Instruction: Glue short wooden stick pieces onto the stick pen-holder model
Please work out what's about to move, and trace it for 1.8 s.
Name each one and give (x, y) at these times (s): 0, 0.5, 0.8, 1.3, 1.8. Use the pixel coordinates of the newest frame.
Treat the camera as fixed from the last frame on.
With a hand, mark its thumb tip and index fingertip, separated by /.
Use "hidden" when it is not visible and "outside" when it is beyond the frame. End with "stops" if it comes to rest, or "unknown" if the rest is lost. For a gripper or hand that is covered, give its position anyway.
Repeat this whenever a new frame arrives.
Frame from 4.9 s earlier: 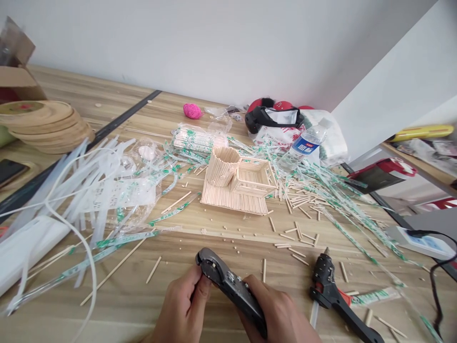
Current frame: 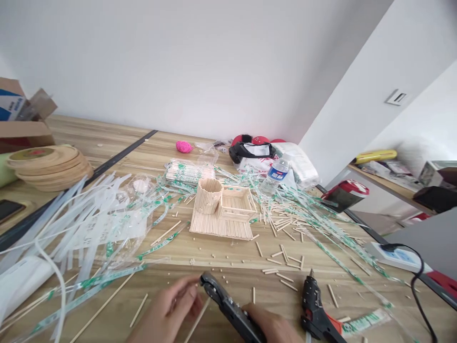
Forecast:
black cutting pliers: hidden (292, 245) (297, 241) (306, 234) (306, 234)
long wooden stick: hidden (253, 261) (255, 253) (259, 241) (259, 241)
left hand: (199, 285)/(204, 285) (193, 219)/(189, 212) (202, 214)/(204, 209) (201, 211)/(204, 210) (204, 221)/(203, 211)

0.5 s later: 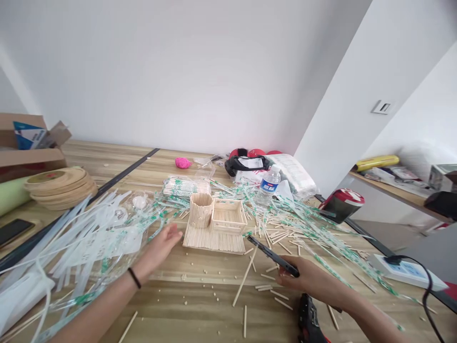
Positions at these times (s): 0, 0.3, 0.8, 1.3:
black cutting pliers: (275, 257) (279, 253) (286, 246) (286, 246)
long wooden stick: (245, 276) (247, 268) (250, 255) (250, 255)
left hand: (184, 233)/(182, 227) (193, 228)/(196, 223) (193, 225)/(197, 224) (195, 234)/(195, 225)

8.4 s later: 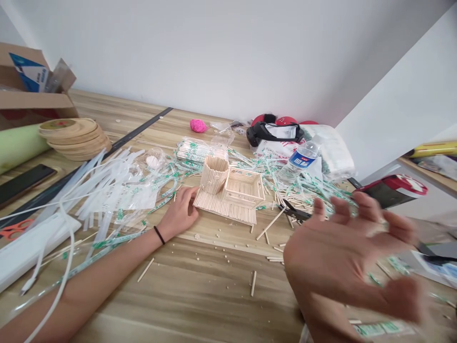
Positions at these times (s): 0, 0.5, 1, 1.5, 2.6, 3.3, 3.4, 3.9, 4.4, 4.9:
tiny wooden stick piece: hidden hidden (225, 251) (222, 242) (220, 244) (220, 244) stops
left hand: (193, 208)/(202, 188) (204, 214)/(205, 215) (211, 211)/(216, 206) (223, 242)/(225, 243) (223, 241)/(222, 246) (228, 238)/(224, 245) stops

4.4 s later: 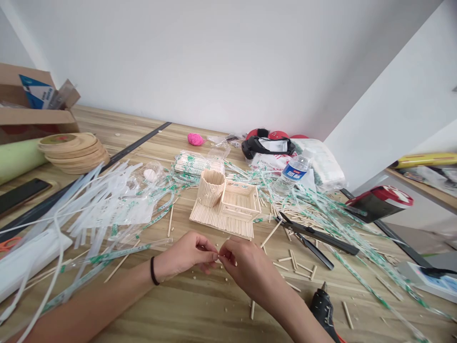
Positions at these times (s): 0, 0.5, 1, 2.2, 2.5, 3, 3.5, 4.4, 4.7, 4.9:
left hand: (226, 257)/(223, 261) (225, 257)/(221, 261) (224, 255)/(221, 260) (223, 252)/(220, 258) (216, 252)/(215, 254) (212, 249)/(214, 252) (207, 242)/(208, 250) stops
right hand: (227, 255)/(224, 263) (226, 256)/(223, 264) (227, 254)/(226, 265) (225, 252)/(225, 263) (228, 259)/(221, 249) (230, 259)/(223, 228) (252, 239)/(265, 213) (252, 238)/(262, 212) (251, 240)/(263, 212) (239, 254)/(246, 219)

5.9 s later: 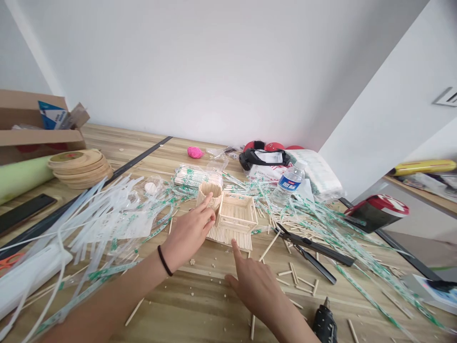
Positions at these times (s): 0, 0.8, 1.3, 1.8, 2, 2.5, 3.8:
left hand: (212, 219)/(213, 226) (205, 224)/(204, 233) (187, 240)/(190, 248) (192, 242)/(196, 248) (192, 243)/(196, 248) (188, 256)/(193, 260) (191, 254)/(196, 256)

